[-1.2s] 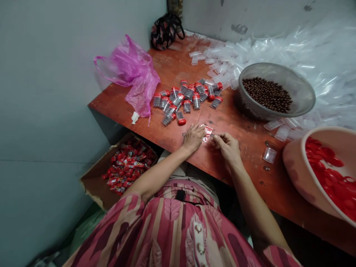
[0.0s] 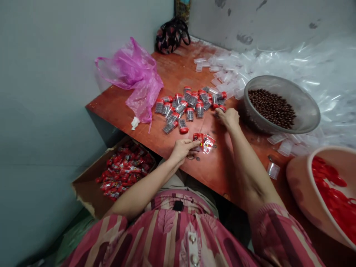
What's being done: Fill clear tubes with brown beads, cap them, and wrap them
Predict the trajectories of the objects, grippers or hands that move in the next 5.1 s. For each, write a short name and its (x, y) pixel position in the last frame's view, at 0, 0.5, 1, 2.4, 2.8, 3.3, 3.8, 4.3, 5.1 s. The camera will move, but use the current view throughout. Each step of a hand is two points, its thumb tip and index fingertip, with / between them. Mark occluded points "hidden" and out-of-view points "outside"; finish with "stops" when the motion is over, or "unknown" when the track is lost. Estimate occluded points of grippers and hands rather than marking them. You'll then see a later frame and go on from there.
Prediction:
red printed wrapper sleeve: (198, 142) (188, 133) (200, 133) (197, 135) (195, 137) (198, 138) (202, 146) hidden hidden
red-capped tube of beads: (220, 109) (203, 142) (206, 147) (203, 148) (202, 151) (203, 152) (205, 159) hidden hidden
left hand: (201, 140)/(196, 147) (188, 130)/(189, 133) (203, 134)/(200, 138) (205, 139)/(201, 144) (203, 141)/(201, 146) (202, 142)/(202, 145) (208, 153)/(205, 157) (175, 154)/(178, 148) (209, 146)/(210, 136)
right hand: (216, 107)/(224, 114) (205, 147)/(207, 146) (205, 152)/(206, 150) (204, 152)/(203, 148) (203, 156)/(205, 152) (204, 160)/(206, 156) (203, 156)/(207, 155) (217, 150)/(217, 150) (213, 140)/(216, 134)

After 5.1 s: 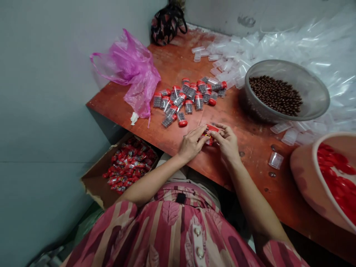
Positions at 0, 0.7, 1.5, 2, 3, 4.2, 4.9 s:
red printed wrapper sleeve: (211, 133) (160, 137) (174, 127) (185, 125) (188, 130) hidden hidden
red-capped tube of beads: (182, 119) (181, 120) (189, 136) (193, 137) (193, 142) hidden hidden
left hand: (208, 137)/(209, 128) (171, 130)/(171, 135) (181, 124)/(182, 128) (194, 129)/(194, 133) (198, 137)/(197, 143) (151, 147)/(159, 141) (206, 136)/(210, 135)
right hand: (212, 131)/(216, 125) (183, 119)/(179, 117) (193, 141)/(193, 140) (195, 141)/(196, 138) (197, 142)/(197, 145) (212, 137)/(211, 142) (218, 138)/(218, 140)

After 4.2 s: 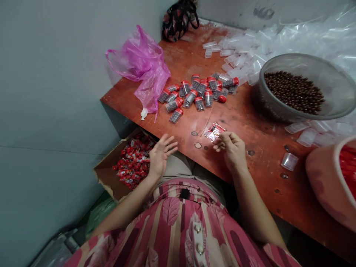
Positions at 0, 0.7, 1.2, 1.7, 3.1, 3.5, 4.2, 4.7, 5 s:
red printed wrapper sleeve: (215, 133) (218, 133) (211, 132) (197, 127) (209, 120) (208, 120) (209, 128) (205, 125) (201, 119)
red-capped tube of beads: (220, 97) (220, 97) (220, 97) (222, 97) (209, 138) (209, 137) (205, 141) (203, 140) (203, 135)
left hand: (161, 140)/(168, 135) (215, 133)/(218, 132) (214, 133)/(213, 138) (201, 124)/(199, 131) (215, 127)/(212, 133) (214, 129)/(211, 135) (214, 137)/(211, 140) (210, 133)/(208, 136) (208, 124)/(209, 130)
right hand: (221, 134)/(220, 138) (228, 134)/(227, 137) (213, 128)/(215, 122) (225, 98)/(220, 94) (214, 139)/(208, 138) (216, 137)/(212, 138) (218, 133)/(216, 134) (221, 126)/(223, 123) (207, 143)/(210, 140)

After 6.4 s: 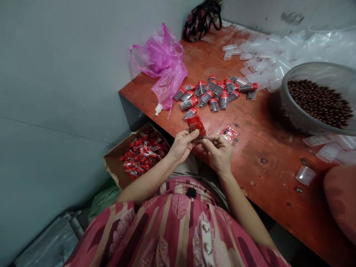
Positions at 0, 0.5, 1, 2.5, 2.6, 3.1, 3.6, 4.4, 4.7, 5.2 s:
red printed wrapper sleeve: (229, 134) (229, 134) (229, 134) (197, 128) (197, 126) (210, 121) (222, 121) (218, 127) (226, 136) (214, 118)
red-capped tube of beads: (214, 105) (214, 105) (214, 105) (216, 102) (221, 111) (217, 135) (222, 137) (215, 141) (217, 147) (215, 135)
left hand: (200, 129)/(202, 131) (198, 134)/(199, 138) (223, 142)/(224, 132) (199, 122)/(198, 127) (197, 120)/(197, 123) (214, 120)/(211, 126) (228, 130)/(224, 134) (223, 135)/(219, 140) (226, 144)/(217, 149) (220, 123)/(220, 130)
right hand: (203, 140)/(205, 140) (200, 141)/(206, 140) (247, 136)/(245, 138) (216, 107)/(216, 111) (219, 114)/(218, 118) (215, 141)/(213, 141) (222, 142)/(219, 141) (231, 135)/(228, 133) (230, 124)/(233, 120) (217, 141)/(220, 139)

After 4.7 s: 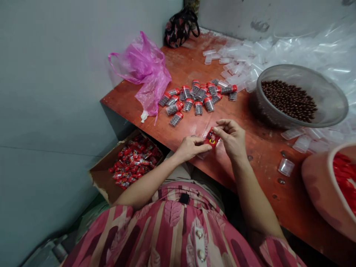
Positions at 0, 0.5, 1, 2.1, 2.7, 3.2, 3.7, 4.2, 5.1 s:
red printed wrapper sleeve: (211, 139) (198, 122) (197, 130) hidden hidden hidden hidden hidden hidden
red-capped tube of beads: (204, 151) (200, 138) (201, 142) hidden hidden hidden hidden hidden hidden
red printed wrapper sleeve: (215, 136) (215, 136) (215, 136) (217, 137) (203, 134) (186, 124) (196, 120) (206, 122) (186, 130)
red-capped tube of beads: (209, 105) (209, 105) (209, 105) (209, 105) (209, 105) (209, 122) (203, 133) (207, 137) (193, 137)
left hand: (212, 147)/(204, 152) (204, 127)/(205, 133) (206, 139)/(206, 142) (215, 137)/(218, 134) (203, 135)/(197, 143) (184, 120)/(185, 124) (198, 122)/(197, 129) (210, 129)/(208, 136) (189, 138)/(192, 138)
right hand: (214, 127)/(216, 122) (203, 145)/(206, 142) (202, 140)/(207, 139) (225, 137)/(228, 134) (206, 111)/(210, 111) (207, 125)/(207, 127) (202, 140)/(202, 139) (208, 140)/(206, 143) (204, 139)/(207, 137)

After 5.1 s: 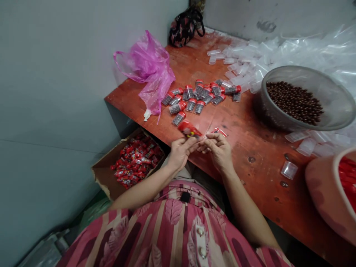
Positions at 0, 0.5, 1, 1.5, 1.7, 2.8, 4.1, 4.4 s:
red printed wrapper sleeve: (220, 133) (220, 133) (222, 136) (195, 137) (180, 136) (186, 132) (202, 127) (202, 131)
left hand: (192, 137)/(194, 138) (215, 141)/(217, 130) (217, 137)/(219, 133) (197, 138)/(195, 142) (182, 137)/(180, 142) (186, 128)/(185, 135) (209, 135)/(206, 142) (209, 139)/(207, 146)
right hand: (206, 139)/(209, 137) (233, 136)/(232, 138) (226, 135)/(231, 132) (198, 125)/(199, 126) (183, 116)/(189, 125) (203, 148)/(205, 145) (206, 145)/(206, 146) (204, 146)/(206, 146)

